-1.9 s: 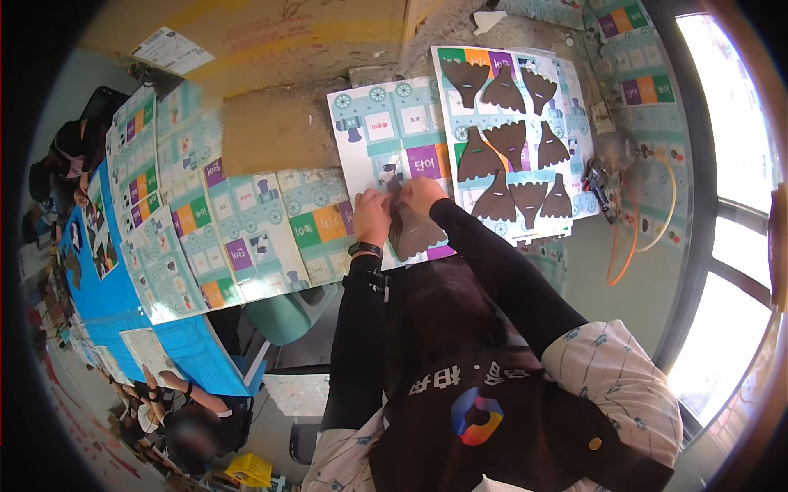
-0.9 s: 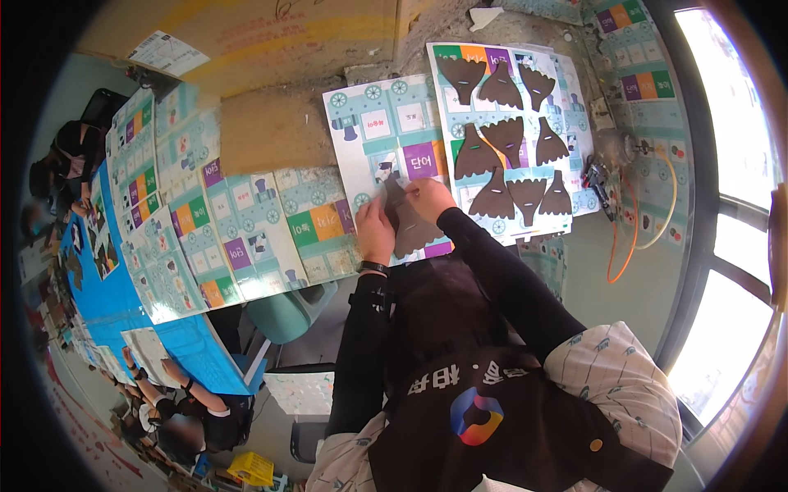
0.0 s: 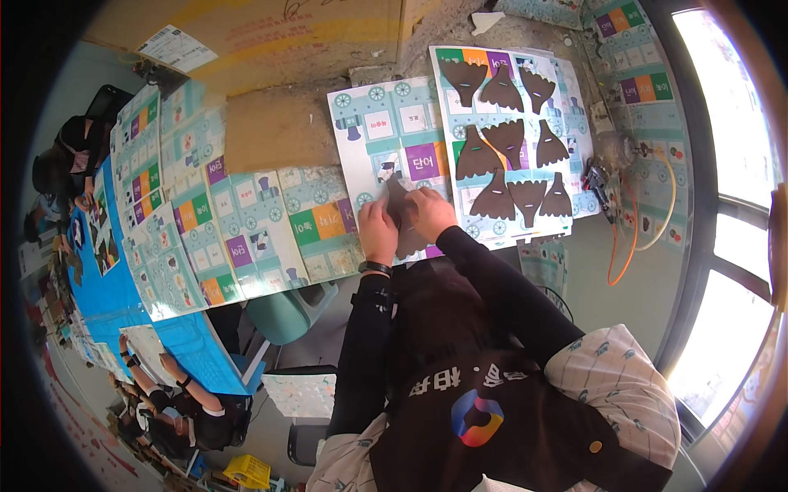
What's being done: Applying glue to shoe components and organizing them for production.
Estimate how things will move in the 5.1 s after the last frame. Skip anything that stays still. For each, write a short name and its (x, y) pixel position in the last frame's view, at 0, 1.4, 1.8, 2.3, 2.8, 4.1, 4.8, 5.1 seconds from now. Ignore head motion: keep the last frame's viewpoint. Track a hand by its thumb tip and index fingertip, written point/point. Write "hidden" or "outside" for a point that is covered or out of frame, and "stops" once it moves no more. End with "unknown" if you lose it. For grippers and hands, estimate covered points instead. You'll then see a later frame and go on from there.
stack of brown scalloped shoe pieces: (405, 221) (409, 215) (406, 214) (408, 208) (409, 205) (410, 206) (403, 220) (368, 226)
glue spray gun with hoses: (595, 181) (587, 183) (597, 176) (431, 206) (425, 192) (428, 188) (587, 176) (577, 176)
left hand: (387, 212)/(388, 199) (417, 251)/(415, 230) (415, 244)/(407, 222) (423, 234)/(414, 215) (425, 227)/(417, 215) (422, 229)/(415, 214) (404, 219)/(381, 215) (368, 228)/(345, 231)
right hand: (413, 209)/(410, 199) (591, 199)/(593, 185) (597, 191)/(598, 182) (444, 218)/(444, 212) (440, 201)/(439, 194) (440, 194)/(440, 190) (583, 186)/(586, 177) (576, 192)/(585, 175)

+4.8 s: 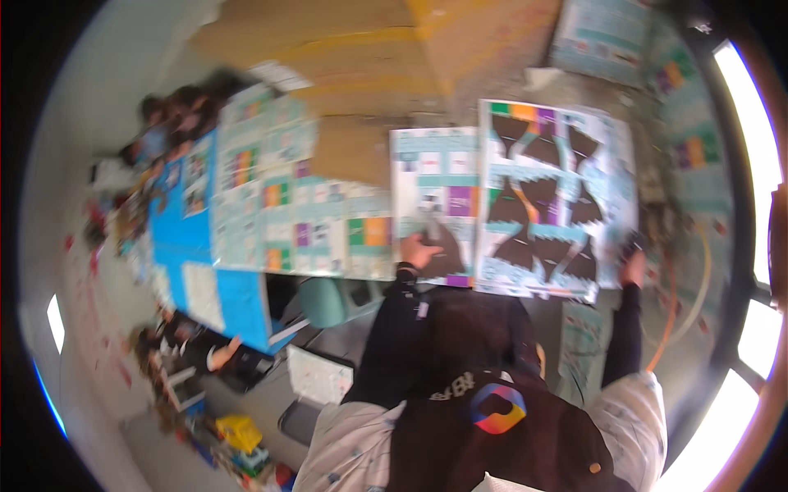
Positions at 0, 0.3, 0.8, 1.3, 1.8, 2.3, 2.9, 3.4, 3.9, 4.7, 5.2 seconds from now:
stack of brown scalloped shoe pieces: (441, 251) (405, 248) (247, 208) hidden hidden hidden hidden hidden hidden (250, 198) (250, 198)
glue spray gun with hoses: (630, 246) (623, 245) (629, 262) (629, 262) (629, 262) (629, 262) (629, 262) (629, 262) (629, 262) (625, 250) (629, 258)
left hand: (440, 250)/(425, 243) (405, 248)/(388, 247) (257, 211)/(248, 215) (307, 167)/(306, 158) (378, 222)/(371, 208) (467, 247)/(472, 237) (548, 269)/(557, 264) (564, 300)/(572, 299) (554, 274)/(562, 272) (545, 281)/(560, 262) (555, 268)/(578, 251)
right hand: (626, 256)/(632, 247) (620, 262)/(632, 246) (589, 289)/(594, 276) (509, 337)/(515, 328) (510, 361)/(514, 361) (578, 321)/(579, 315) (539, 363)/(542, 360) (547, 374)/(548, 374) (545, 369)/(547, 368) (615, 277)/(626, 260) (622, 275)/(627, 262)

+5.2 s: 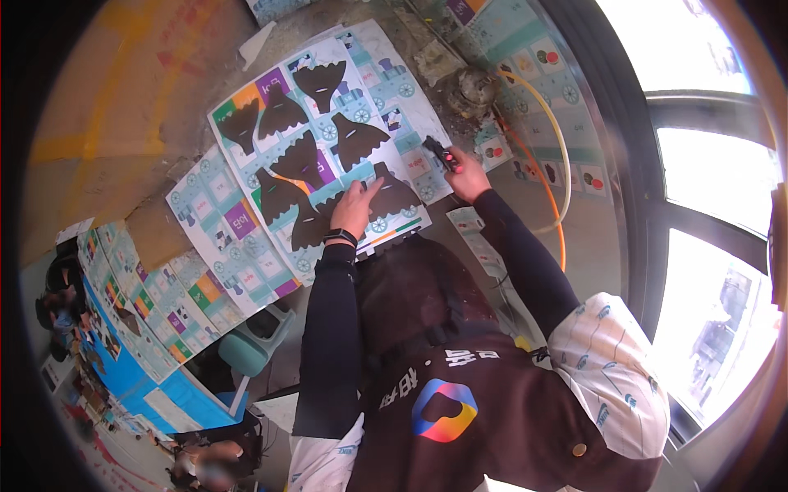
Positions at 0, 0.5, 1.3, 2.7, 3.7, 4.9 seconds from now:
glue spray gun with hoses: (441, 154) (409, 189) (412, 190) (365, 225) (371, 124) (341, 144)
right hand: (448, 174)/(447, 156) (420, 206)/(424, 200) (424, 204)/(425, 200) (382, 237)/(382, 228) (384, 140)/(387, 145) (362, 165)/(359, 163)

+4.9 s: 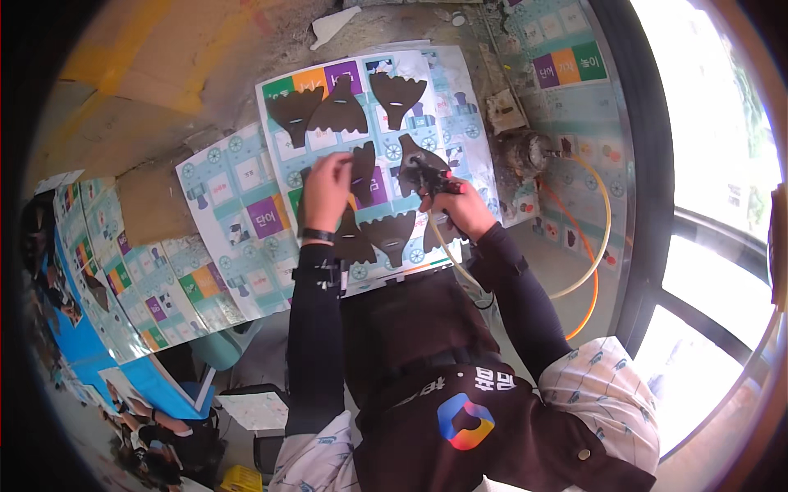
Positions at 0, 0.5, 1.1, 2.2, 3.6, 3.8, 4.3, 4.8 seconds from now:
glue spray gun with hoses: (431, 180) (381, 179) (389, 177) (366, 245) (344, 198) (360, 195) (422, 151) (426, 102)
left hand: (353, 173)/(353, 156) (338, 187)/(338, 165) (339, 187)/(340, 165) (338, 246)/(348, 216) (309, 210)/(315, 176) (309, 210)/(314, 174) (324, 172)/(321, 147) (380, 119)/(383, 88)
right hand: (433, 200)/(425, 196) (383, 194)/(386, 200) (390, 193)/(394, 201) (369, 258)/(374, 253) (346, 218)/(350, 218) (359, 214)/(362, 214) (411, 175)/(409, 172) (424, 118)/(425, 128)

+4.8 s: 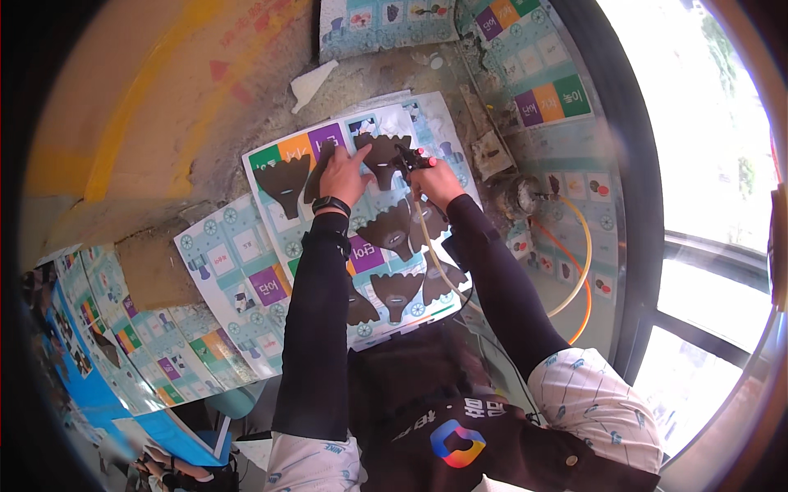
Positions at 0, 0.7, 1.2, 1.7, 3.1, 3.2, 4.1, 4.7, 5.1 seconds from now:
glue spray gun with hoses: (412, 160) (417, 161) (372, 175) (354, 166) (310, 187) (316, 186) (485, 253) stops
printed sheet with nine brown shoe pieces: (355, 226) (355, 226) (355, 226) (355, 226) (355, 226) (355, 226) (361, 228) (368, 238) (368, 238)
left hand: (369, 178)/(368, 146) (369, 179)/(368, 147) (311, 197)/(316, 163) (314, 198)/(319, 161) (280, 207)/(279, 176) (280, 207)/(279, 176) (320, 324)/(309, 318) (356, 273)/(339, 258) (348, 228)/(344, 216)
right hand: (412, 178)/(414, 186) (418, 178)/(420, 190) (369, 196)/(368, 199) (352, 183)/(354, 193) (314, 205)/(318, 214) (318, 205)/(322, 213) (486, 269)/(490, 253) (444, 222)/(449, 203) (439, 218)/(438, 208)

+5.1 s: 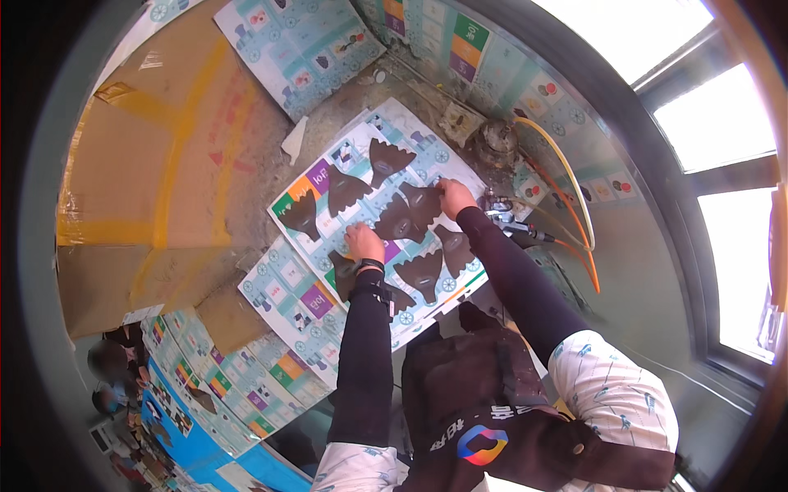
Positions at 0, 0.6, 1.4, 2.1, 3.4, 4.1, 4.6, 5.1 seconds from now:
printed sheet with nine brown shoe pieces: (376, 223) (376, 223) (378, 230) (378, 234) (337, 297) (278, 255) (228, 278) (182, 271)
brown scalloped shoe piece: (422, 202) (410, 209) (407, 205) (407, 205) (336, 263) (280, 219) hidden hidden
brown scalloped shoe piece: (396, 220) (367, 226) (364, 222) (364, 222) (325, 301) (262, 260) hidden hidden
left hand: (371, 235)/(363, 226) (342, 239)/(327, 229) (379, 328)/(370, 330) (368, 326)/(364, 320) (405, 342)/(399, 341) (332, 313)/(327, 313) (283, 331)/(281, 335) (223, 313)/(221, 311)
right hand: (443, 196)/(439, 188) (433, 203)/(432, 193) (475, 259)/(478, 242) (473, 251)/(471, 238) (397, 242)/(386, 238) (415, 183)/(406, 183) (451, 179)/(446, 178) (488, 152)/(484, 150)

